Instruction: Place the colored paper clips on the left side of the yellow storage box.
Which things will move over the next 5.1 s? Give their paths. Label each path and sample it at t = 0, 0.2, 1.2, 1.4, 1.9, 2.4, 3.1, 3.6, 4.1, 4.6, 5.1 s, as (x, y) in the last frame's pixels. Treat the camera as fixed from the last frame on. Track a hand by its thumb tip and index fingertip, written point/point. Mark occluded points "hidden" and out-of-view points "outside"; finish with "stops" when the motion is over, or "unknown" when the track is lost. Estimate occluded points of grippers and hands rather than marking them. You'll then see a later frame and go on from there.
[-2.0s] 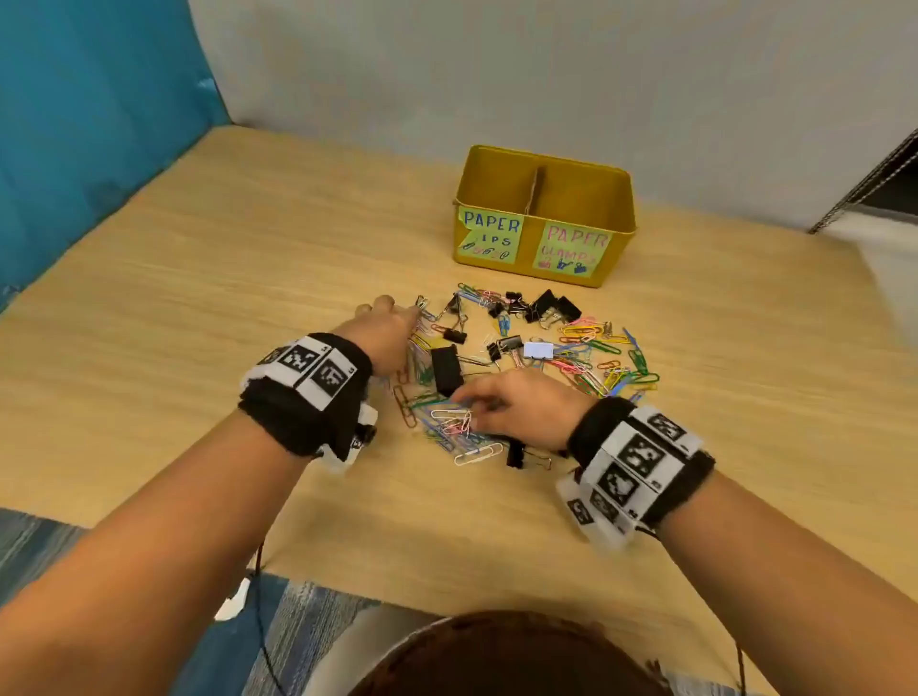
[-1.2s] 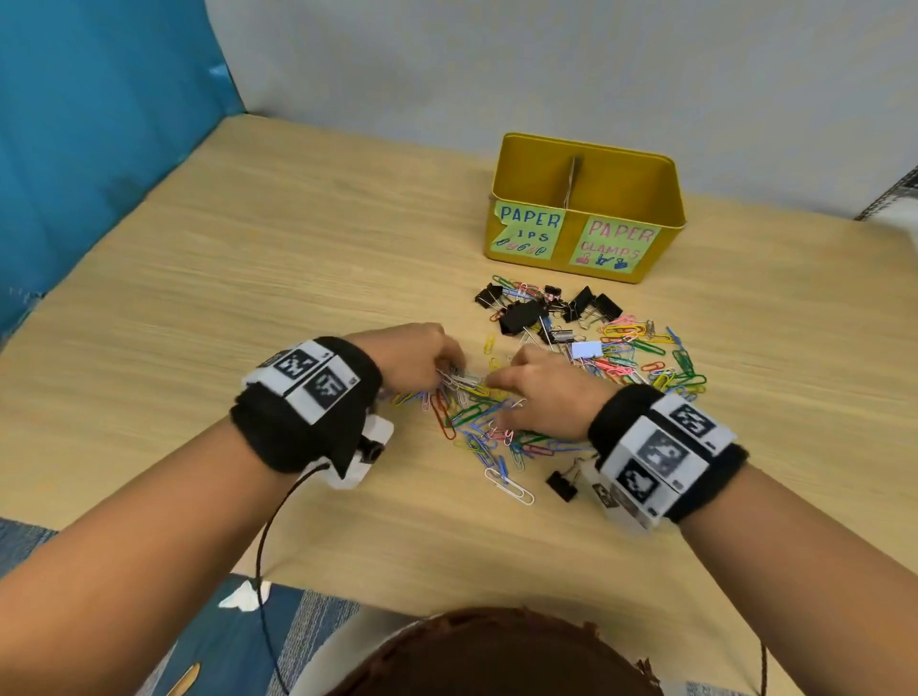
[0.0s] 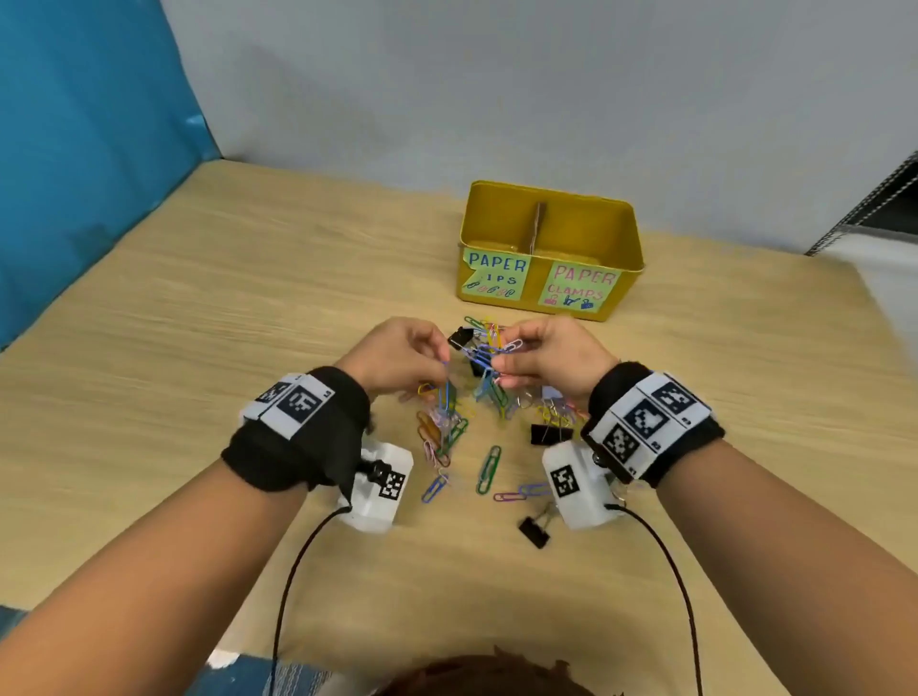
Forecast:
large black binder clip: (492, 358) (492, 358) (487, 363) (495, 361) (441, 347) (434, 324) (417, 314) stops
medium black binder clip: (460, 337) (460, 337) (455, 342) (430, 326) (403, 320) hidden hidden (359, 310) stops
small black binder clip: hidden hidden hidden (461, 342) hidden hidden (410, 333) (414, 336) (441, 378) (447, 379) (448, 347)
bunch of colored paper clips: (483, 370) (495, 240) hidden hidden hidden hidden hidden hidden hidden hidden hidden
left hand: (433, 379)/(444, 364) (461, 266)/(465, 244) (462, 356)/(467, 335) (433, 331)/(432, 323) (399, 300)/(391, 279) (416, 311)/(422, 308) (409, 317)/(399, 286) (387, 374)/(403, 355) (423, 408)/(445, 397) (402, 411)/(439, 391) (412, 413)/(444, 406)
right hand: (495, 365)/(497, 344) (511, 241)/(519, 221) (493, 362)/(481, 352) (506, 363)/(501, 343) (507, 343)/(477, 330) (504, 338)/(482, 330) (497, 360)/(446, 348) (480, 367)/(453, 352) (505, 355)/(476, 362) (459, 375)/(436, 371) (463, 340)/(433, 308)

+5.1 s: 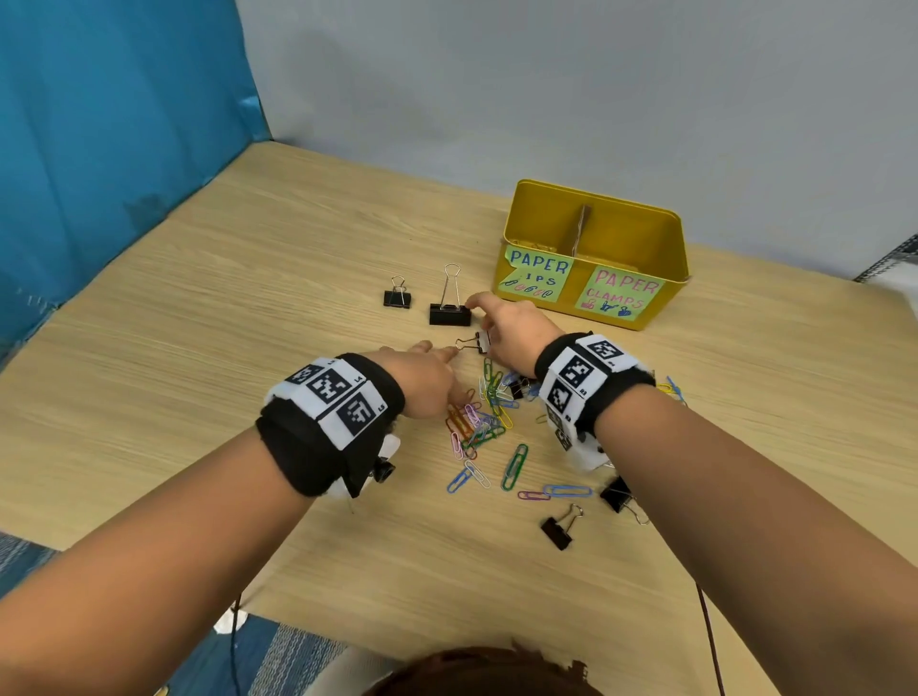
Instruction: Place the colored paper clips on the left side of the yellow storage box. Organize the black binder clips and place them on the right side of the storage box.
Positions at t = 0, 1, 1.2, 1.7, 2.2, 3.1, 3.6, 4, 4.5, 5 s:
tiny black binder clip: (516, 389) (527, 393) (520, 367) (479, 352) stops
bunch of colored paper clips: (478, 422) (478, 422) (478, 422) (478, 422) (478, 422) (503, 430) (491, 443) (515, 398) (561, 180) hidden
left hand: (442, 405)/(473, 401) (473, 394)/(509, 394) (475, 383)/(508, 383) (486, 382)/(528, 362) (461, 378)/(492, 325) (481, 473)/(518, 405) (468, 466)/(488, 410) (493, 396)/(501, 392) (555, 209)/(549, 211) (500, 336)/(522, 334)
right hand: (498, 337)/(470, 303) (529, 386)/(535, 377) (531, 339)/(513, 337) (544, 350)/(520, 347) (547, 379)/(515, 379) (579, 379)/(559, 383) (499, 478)/(498, 407) (528, 405)/(529, 403) (564, 202)/(558, 189) (559, 323)/(527, 311)

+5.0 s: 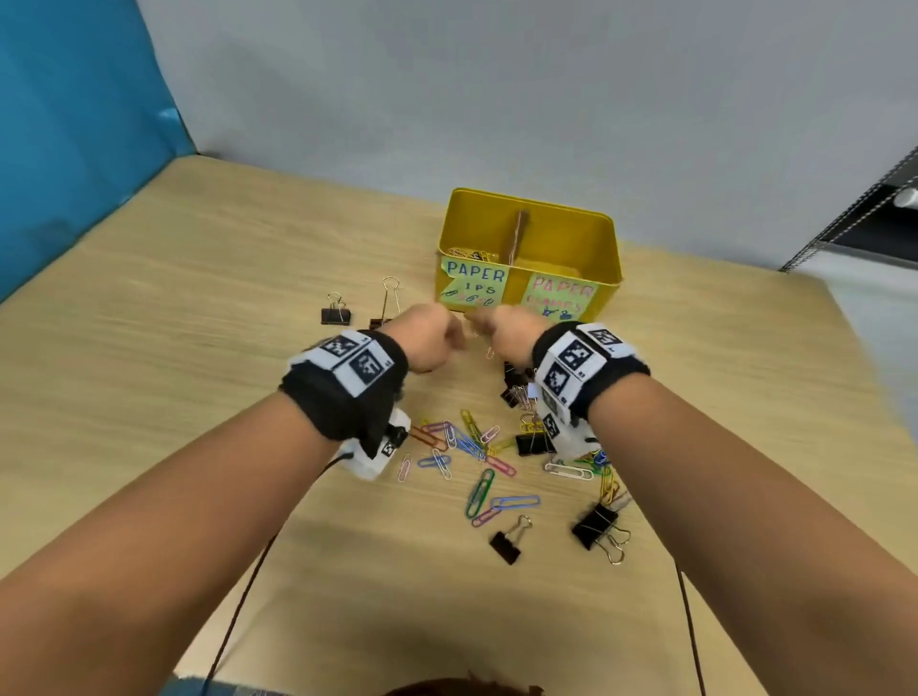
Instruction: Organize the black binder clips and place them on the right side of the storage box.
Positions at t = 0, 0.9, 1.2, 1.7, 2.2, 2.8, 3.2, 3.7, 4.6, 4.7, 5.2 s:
pale blue binder clip: (543, 392) (543, 392) (543, 392) (531, 378) (500, 331) stops
wide black binder clip: (534, 443) (534, 443) (534, 443) (534, 443) (534, 443) (534, 443) (534, 443) (534, 443) (475, 353) stops
medium black binder clip: hidden hidden (536, 343) (561, 353) stops
left hand: (440, 349)/(465, 345) (465, 398)/(510, 356) (514, 396)/(509, 339) (508, 420)/(510, 404) (493, 390)/(501, 393) (482, 344)/(489, 316) (509, 368)/(551, 344) (527, 389)/(546, 375) (461, 324)/(466, 295) (476, 326)/(491, 300) (511, 415)/(520, 430)
right hand: (500, 332)/(470, 321) (537, 345)/(517, 340) (569, 359)/(546, 367) (547, 369)/(536, 367) (546, 368)/(515, 366) (574, 371)/(539, 381) (583, 382)/(555, 385) (574, 386)/(546, 391) (568, 384)/(538, 376) (557, 395)/(522, 386) (620, 384)/(600, 368)

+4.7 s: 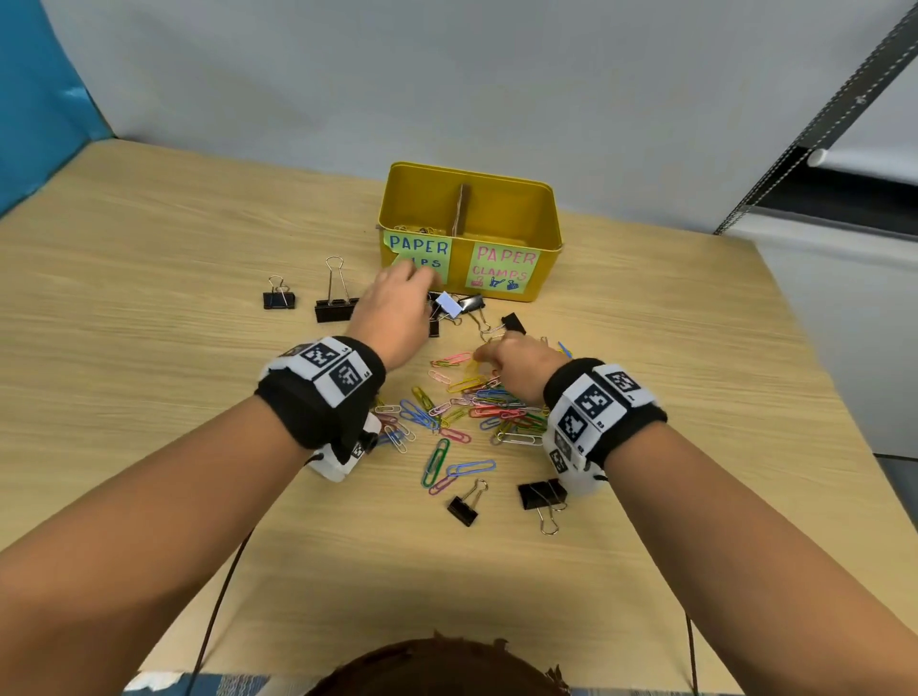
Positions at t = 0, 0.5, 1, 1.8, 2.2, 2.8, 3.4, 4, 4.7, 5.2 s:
bunch of colored paper clips: hidden (502, 421) (502, 421) (501, 426) (482, 421) (483, 413) (487, 340) (425, 227) hidden hidden
bunch of colored paper clips: hidden hidden hidden hidden hidden hidden (462, 427) (462, 427) (467, 407) (462, 312)
left hand: (422, 300)/(436, 273) (463, 385)/(474, 399) (506, 388)/(521, 370) (464, 488)/(462, 366) (418, 483)/(375, 449) (478, 465)/(473, 383) (436, 355)/(450, 350) (402, 260)/(405, 230) (448, 432)/(449, 398) (440, 338)/(447, 325)
right hand: (507, 362)/(474, 357) (567, 348)/(549, 335) (549, 387)/(520, 387) (564, 477)/(570, 426) (568, 487)/(577, 475) (493, 445)/(480, 367) (514, 332)/(515, 320) (472, 202)/(464, 188) (483, 416)/(475, 390) (494, 323)/(492, 307)

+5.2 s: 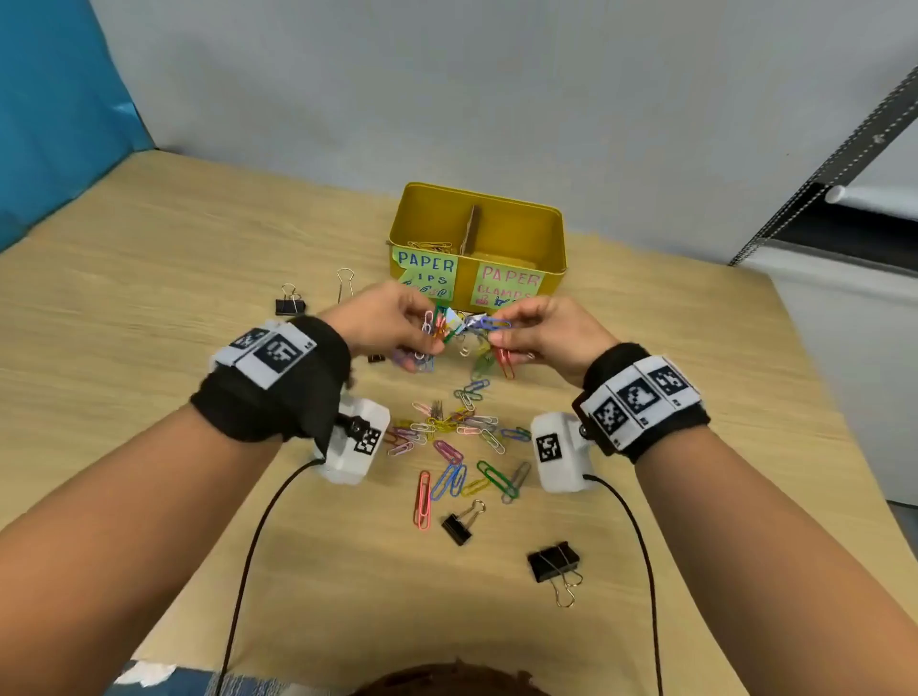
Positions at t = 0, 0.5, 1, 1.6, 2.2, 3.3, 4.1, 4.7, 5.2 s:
bunch of colored paper clips: (462, 329) (450, 208) (429, 244) hidden hidden hidden hidden hidden hidden
bunch of colored paper clips: (455, 429) (455, 429) (455, 429) (455, 429) (455, 451) (455, 454) (465, 448) (470, 350) (438, 230)
left hand: (438, 352)/(445, 340) (435, 226)/(427, 209) (424, 386)/(442, 375) (369, 417)/(387, 396) (449, 394)/(442, 352) (418, 313)/(409, 311) (453, 475)/(464, 419) (452, 363)/(447, 350) (436, 210)/(427, 204)
right hand: (492, 341)/(490, 325) (455, 200)/(441, 194) (496, 356)/(475, 365) (576, 406)/(570, 404) (473, 460)/(469, 388) (464, 417)/(465, 372) (477, 484)/(464, 420) (481, 350)/(479, 336) (446, 197)/(446, 202)

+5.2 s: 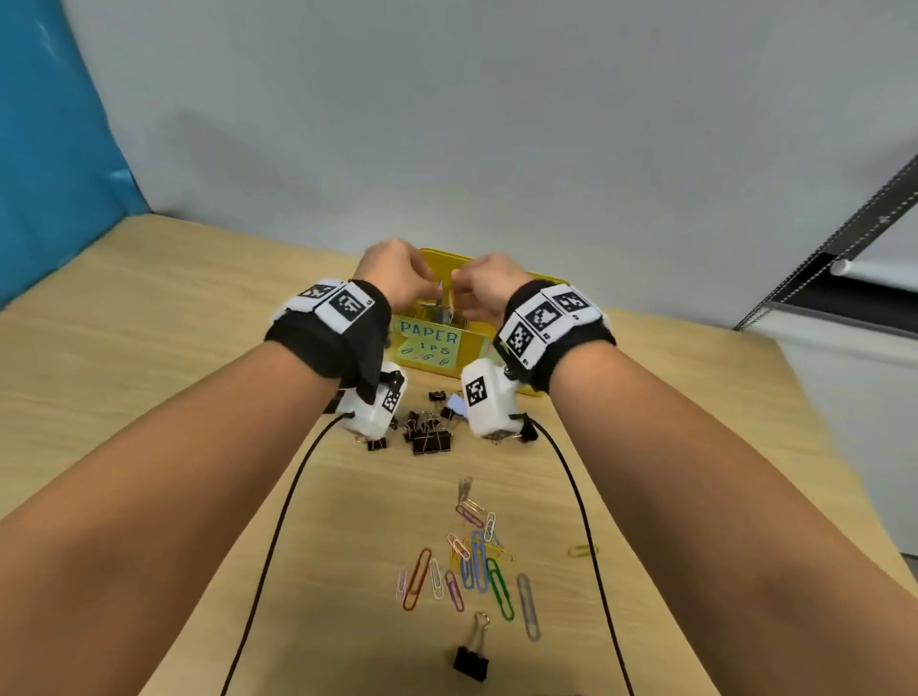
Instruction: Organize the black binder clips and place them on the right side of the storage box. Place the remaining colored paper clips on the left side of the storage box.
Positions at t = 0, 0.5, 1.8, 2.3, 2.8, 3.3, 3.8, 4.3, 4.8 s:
bunch of colored paper clips: (443, 306) (436, 326) hidden hidden hidden hidden hidden hidden hidden
bunch of colored paper clips: (469, 557) (469, 557) (469, 557) (476, 563) (472, 533) (471, 532) (463, 471) (455, 287) (436, 329)
left hand: (442, 290)/(432, 282) (397, 327)/(393, 301) (407, 560)/(419, 567) (448, 570)/(463, 566) (447, 572)/(490, 482) (455, 532)/(457, 514) (447, 473)/(447, 463) (456, 303)/(443, 293) (448, 498)/(459, 471)
right hand: (452, 277)/(452, 277) (503, 416)/(492, 420) (518, 573)/(522, 553) (509, 588)/(508, 580) (468, 577)/(490, 508) (486, 539)/(482, 518) (491, 495)/(489, 481) (464, 288)/(459, 282) (485, 446)/(470, 452)

